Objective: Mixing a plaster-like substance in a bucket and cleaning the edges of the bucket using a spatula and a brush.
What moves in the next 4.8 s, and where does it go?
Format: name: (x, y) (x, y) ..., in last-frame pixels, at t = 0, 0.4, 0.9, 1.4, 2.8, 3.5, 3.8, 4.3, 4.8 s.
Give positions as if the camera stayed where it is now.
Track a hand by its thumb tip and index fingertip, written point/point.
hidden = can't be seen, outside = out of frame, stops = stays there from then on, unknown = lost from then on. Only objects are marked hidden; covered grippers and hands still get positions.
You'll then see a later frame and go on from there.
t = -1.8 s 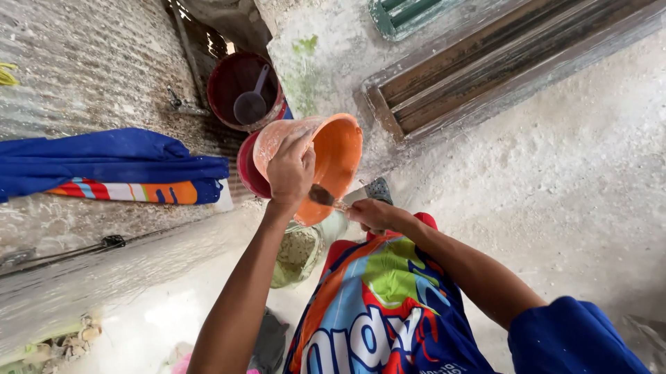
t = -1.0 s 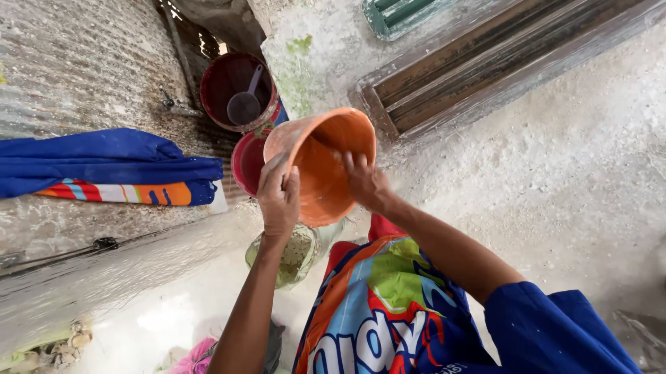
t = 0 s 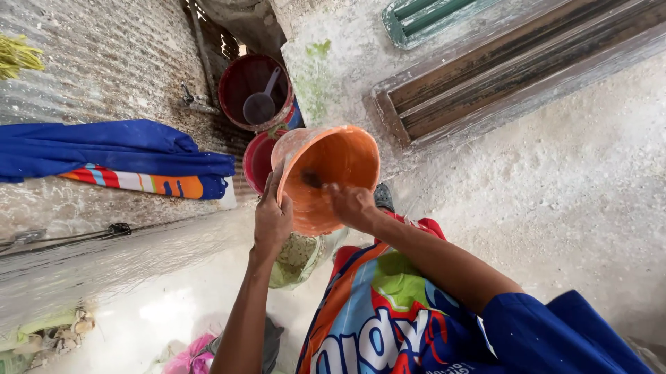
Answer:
orange plastic bucket: (327, 177) (324, 175) (316, 171) (315, 168) (236, 255) (271, 216) (279, 144) (312, 107) (317, 107)
metal spatula with wooden handle: (322, 184) (325, 179) (324, 147) (328, 142) (362, 130) (423, 92) outside outside outside
left hand: (285, 194)/(279, 162) (281, 192)/(273, 162) (277, 194)/(264, 168) (276, 194)/(267, 176) (244, 301)/(225, 298) (296, 253)/(279, 245) (307, 182)/(297, 175) (339, 131)/(328, 133) (349, 127)/(335, 134)
right hand: (332, 199)/(325, 184) (336, 189)/(327, 175) (337, 167)/(333, 149) (343, 178)/(351, 172) (354, 154)/(362, 144) (430, 106)/(430, 112) outside outside outside

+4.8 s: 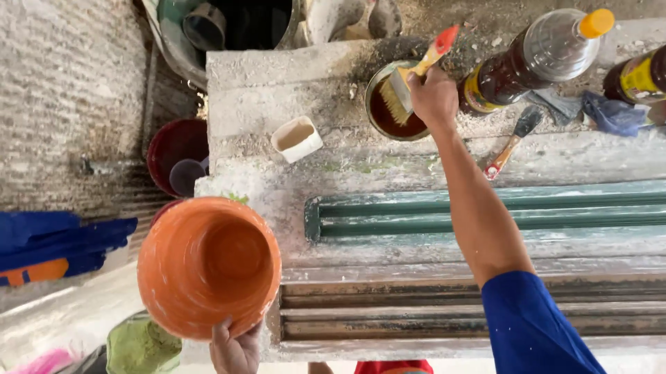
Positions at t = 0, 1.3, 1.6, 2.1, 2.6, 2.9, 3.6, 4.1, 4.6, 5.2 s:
orange plastic bucket: (209, 267) outside (254, 365) (255, 372) outside (253, 367) (229, 371) (236, 358) (242, 355) (258, 328)
wide paintbrush with red-tipped handle: (410, 80) outside (246, 365) outside outside outside outside outside outside outside
left hand: (226, 320)/(219, 302) (190, 366)/(191, 355) (204, 366)/(201, 366) (210, 364)/(214, 345) outside outside/(202, 369) outside outside/(187, 372) outside/(190, 355) (219, 369)/(211, 354)
right hand: (409, 76)/(419, 83) outside/(212, 367) (270, 325)/(272, 324) (254, 355)/(251, 342) (238, 367)/(237, 348) (274, 341)/(276, 328) outside (250, 370)/(250, 359) outside (266, 349)/(262, 338)

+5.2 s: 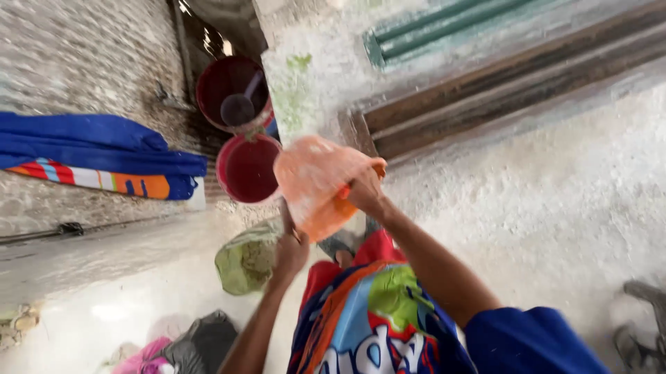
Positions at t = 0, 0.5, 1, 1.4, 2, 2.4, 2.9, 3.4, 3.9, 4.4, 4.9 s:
wide paintbrush with red-tipped handle: (346, 193) (353, 200) (358, 215) (333, 199) (355, 211) (356, 218) (337, 204) (360, 204) (345, 222) (345, 193) (365, 190)
left hand: (302, 230)/(290, 222) (307, 238)/(277, 213) (302, 225)/(277, 197) (297, 232)/(270, 206) (312, 240)/(281, 217) (297, 227)/(272, 194) (303, 228)/(275, 203) (305, 239)/(277, 218) (300, 219)/(276, 202) (306, 228)/(280, 203) (307, 227)/(279, 209)
right hand: (338, 192)/(331, 184) (344, 200)/(346, 193) (365, 211)/(364, 209) (331, 207)/(334, 200) (350, 213)/(352, 208) (365, 216)/(363, 209) (336, 210)/(332, 200) (343, 200)/(343, 193) (360, 213)/(361, 206) (332, 192)/(332, 184) (355, 198)/(355, 191)

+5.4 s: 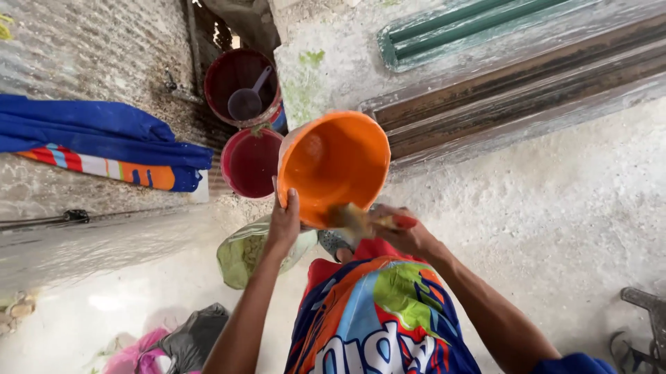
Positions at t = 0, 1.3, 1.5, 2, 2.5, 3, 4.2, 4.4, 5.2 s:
orange plastic bucket: (333, 169) (331, 181) (325, 169) (335, 162) (327, 170) (325, 191) (312, 112) (302, 116) (298, 138)
wide paintbrush with red-tipped handle: (368, 220) (408, 194) (396, 164) (354, 167) (340, 207) (345, 193) (514, 143) (510, 42) outside
left hand: (294, 191)/(274, 179) (292, 205)/(281, 195) (284, 187)/(288, 189) (295, 165)/(275, 144) (299, 200)/(277, 177) (306, 229)/(288, 203) (290, 147)/(308, 148) (300, 153)/(296, 152) (259, 171)/(243, 191)
right hand: (378, 225)/(375, 217) (412, 203)/(411, 198) (405, 169)/(407, 158) (362, 173)/(348, 166) (347, 202)/(346, 197) (328, 198)/(324, 188) (532, 152)/(527, 144) (525, 40)/(523, 36) outside

